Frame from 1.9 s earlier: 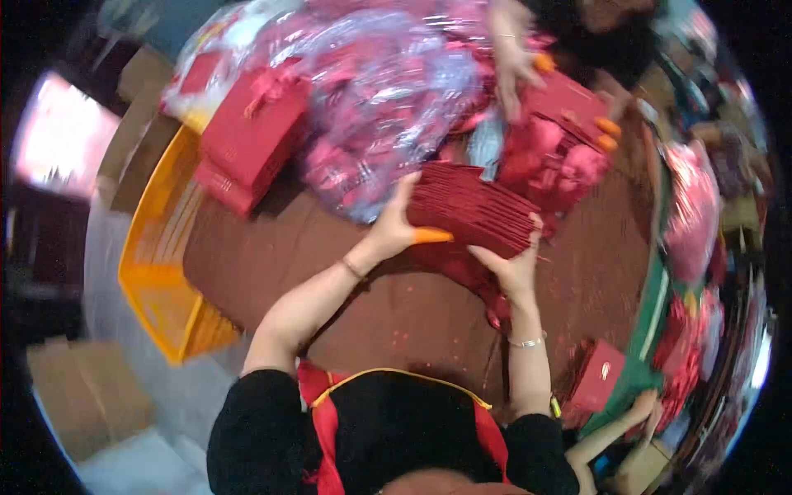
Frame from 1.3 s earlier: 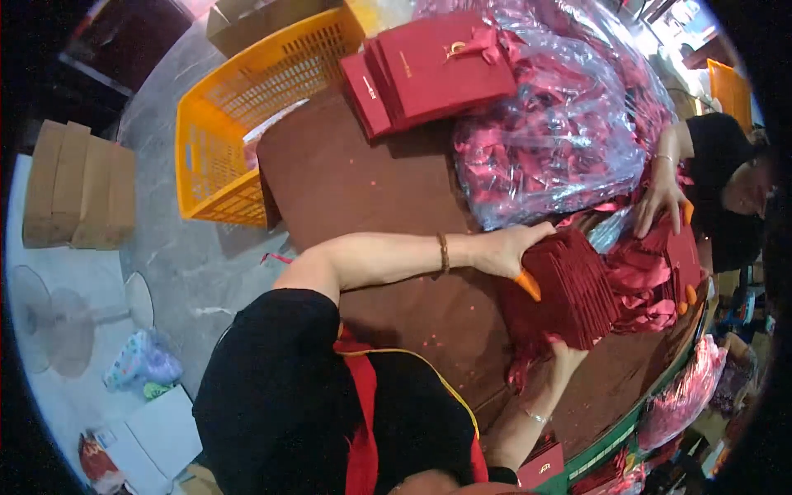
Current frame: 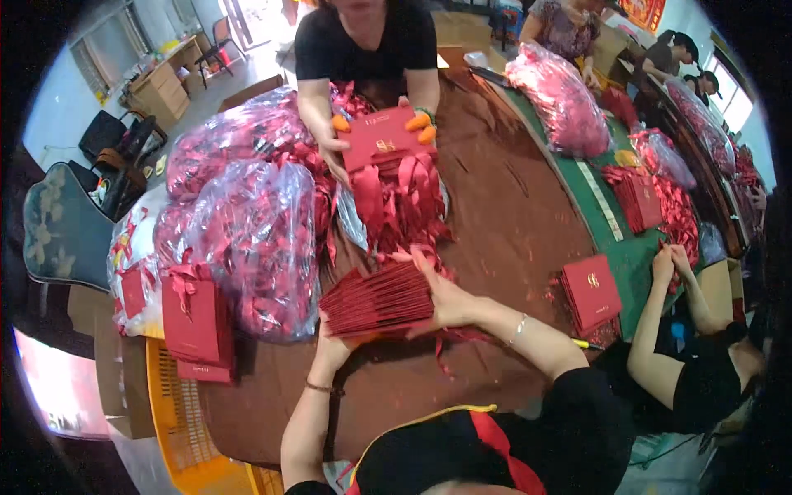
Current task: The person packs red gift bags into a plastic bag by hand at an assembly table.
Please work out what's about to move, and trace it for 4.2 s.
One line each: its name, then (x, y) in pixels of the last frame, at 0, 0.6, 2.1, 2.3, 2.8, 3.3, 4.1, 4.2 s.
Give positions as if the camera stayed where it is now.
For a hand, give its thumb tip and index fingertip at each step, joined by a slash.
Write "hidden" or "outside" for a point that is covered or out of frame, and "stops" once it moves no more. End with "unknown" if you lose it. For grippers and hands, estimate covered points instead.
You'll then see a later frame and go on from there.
stack of red gift bags with ribbon handles: (379, 307) (379, 288) (351, 274) (351, 272) (345, 265) (346, 277) (346, 299) (352, 294)
left hand: (361, 317)/(357, 289) (373, 311)/(347, 284) (346, 303)/(314, 275) (347, 304)/(314, 274) (344, 296)/(312, 268) (344, 310)/(302, 272) (335, 326)/(312, 254) (337, 326)/(321, 252)
right hand: (411, 333)/(410, 244) (403, 306)/(401, 248) (375, 301)/(362, 275) (375, 299)/(364, 273) (368, 293)/(358, 266) (368, 301)/(359, 255) (382, 310)/(373, 264) (379, 310)/(371, 263)

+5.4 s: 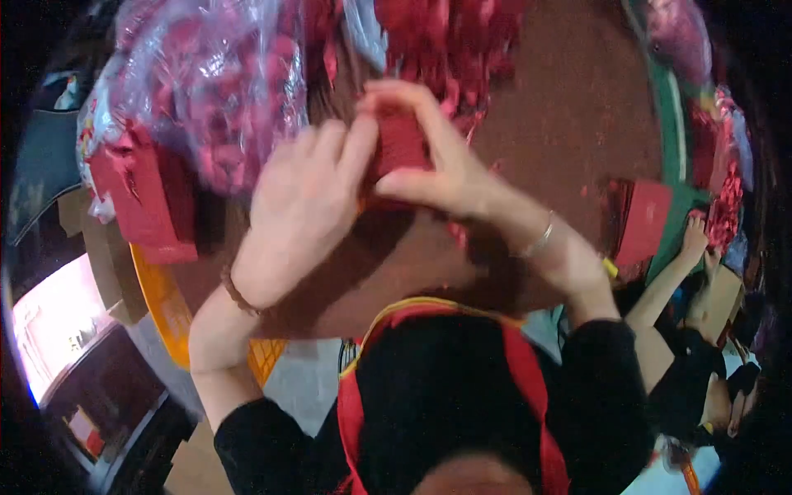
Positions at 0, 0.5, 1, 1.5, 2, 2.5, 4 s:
stack of red gift bags with ribbon handles: (394, 151) (397, 165) (368, 173) (358, 205) (393, 201) (432, 201) (444, 181)
left hand: (352, 170)/(368, 120) (375, 197)/(375, 146) (298, 175)/(284, 108) (231, 192)/(294, 146) (392, 276)/(379, 151) (417, 209)/(433, 170) (421, 205)/(389, 169)
right hand: (376, 162)/(370, 99) (395, 201)/(392, 125) (399, 191)/(411, 136) (393, 218)/(400, 157) (411, 206)/(417, 156) (447, 227)/(457, 154) unknown

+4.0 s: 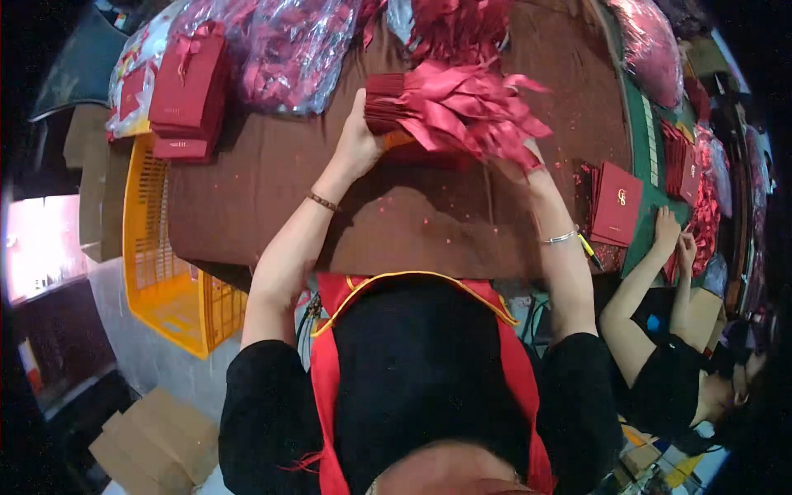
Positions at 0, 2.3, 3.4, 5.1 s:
stack of red gift bags with ribbon handles: (436, 114) (428, 141) (426, 147) (490, 162)
left hand: (414, 131)/(393, 97) (373, 172)/(360, 59) (400, 155)/(386, 114) (360, 216)/(362, 203)

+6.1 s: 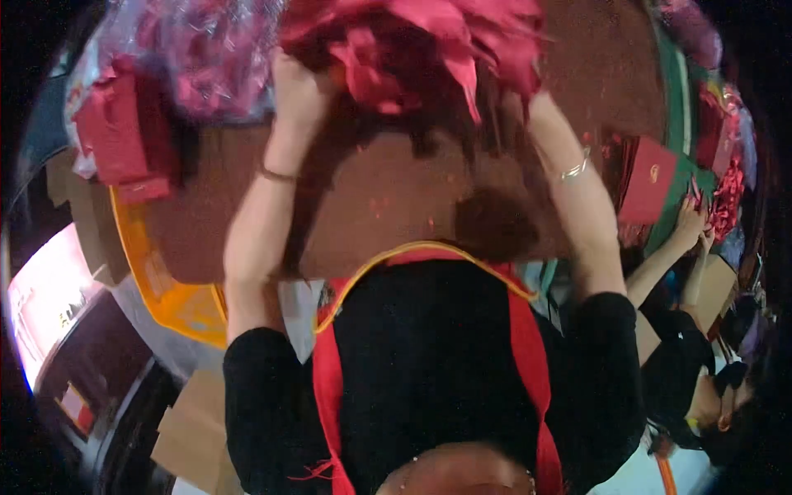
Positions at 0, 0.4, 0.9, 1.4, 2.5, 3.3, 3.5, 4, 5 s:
stack of red gift bags with ribbon handles: (406, 47) (362, 66) (350, 71) (386, 105) (361, 102) (348, 91) (346, 92) (330, 95) outside
left hand: (327, 65)/(327, 41) (303, 102)/(288, 66) (309, 70)/(296, 46) (356, 102)/(362, 74) (356, 117)/(367, 73) (338, 121)/(326, 94) (336, 115)/(321, 87) (321, 119)/(297, 78) unknown
right hand: (516, 93)/(493, 88) (503, 121)/(470, 120) (496, 69)/(500, 40) (366, 126)/(406, 25) (386, 120)/(393, 67) (382, 110)/(392, 61) (381, 108)/(391, 59) (366, 114)/(381, 59) outside

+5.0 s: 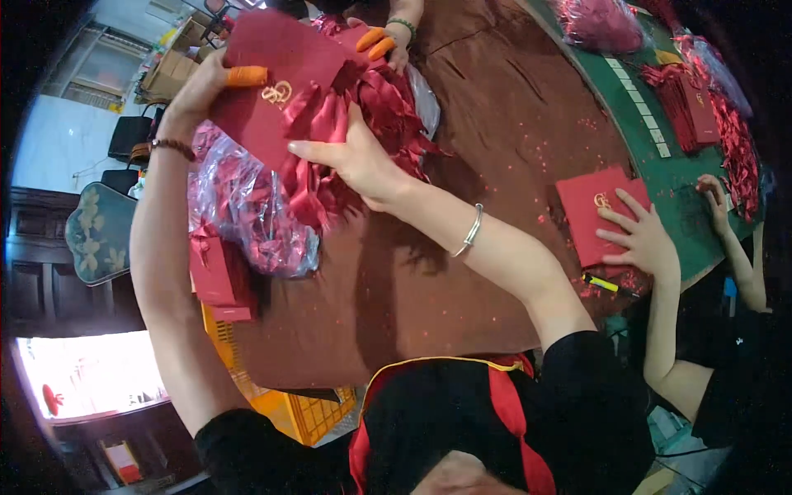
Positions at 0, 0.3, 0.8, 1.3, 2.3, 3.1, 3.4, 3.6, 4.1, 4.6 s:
stack of red gift bags with ribbon handles: (287, 97) (329, 46) (331, 50) (337, 50) (325, 63) (275, 74) (268, 38) (265, 14) (273, 45) (320, 39)
left hand: (264, 73)/(272, 56) (296, 30)/(307, 12) (316, 43)/(334, 24) (333, 43)/(348, 29) (343, 48)/(341, 32) (204, 14)/outside (149, 14)/outside (271, 21)/(270, 23) (273, 35)/(263, 24) (301, 34)/(301, 34)
right hand: (296, 152)/(326, 96) (307, 92)/(331, 61) (308, 95)/(342, 77) (334, 135)/(342, 91) (352, 70)/(358, 51) outside (261, 62)/(255, 47) (295, 13)/(294, 4) outside (335, 6)/(339, 20)

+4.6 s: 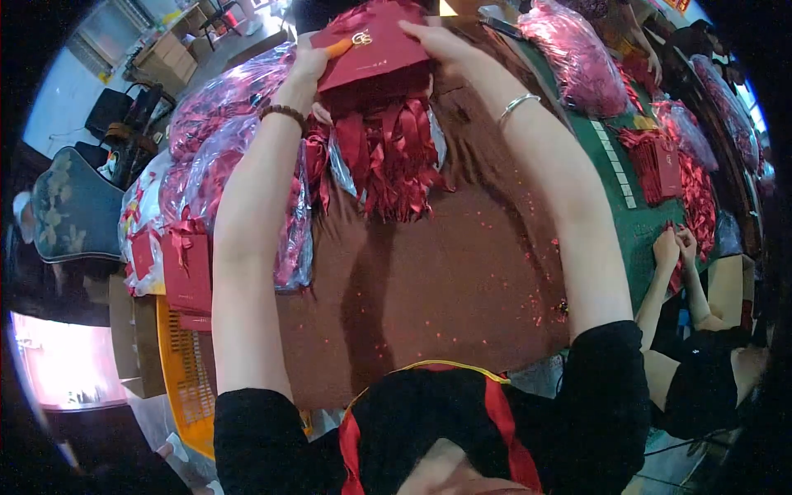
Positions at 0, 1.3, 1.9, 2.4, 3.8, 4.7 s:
stack of red gift bags with ribbon handles: (374, 52) (424, 70) (376, 74) stops
stack of red gift bags with a ribbon bow: (188, 275) (188, 275) (188, 275) (216, 281) (225, 291) (277, 305)
left hand: (346, 41)/(342, 41) (415, 75)/(409, 61) (173, 230)/(146, 221) (207, 281)/(193, 273) (198, 289)/(205, 281) (274, 337)/(228, 286)
right hand: (391, 26)/(385, 40) (447, 61)/(443, 54) (430, 79)/(437, 53) (225, 277)/(229, 274) (239, 267)/(240, 258) (340, 334)/(324, 293)

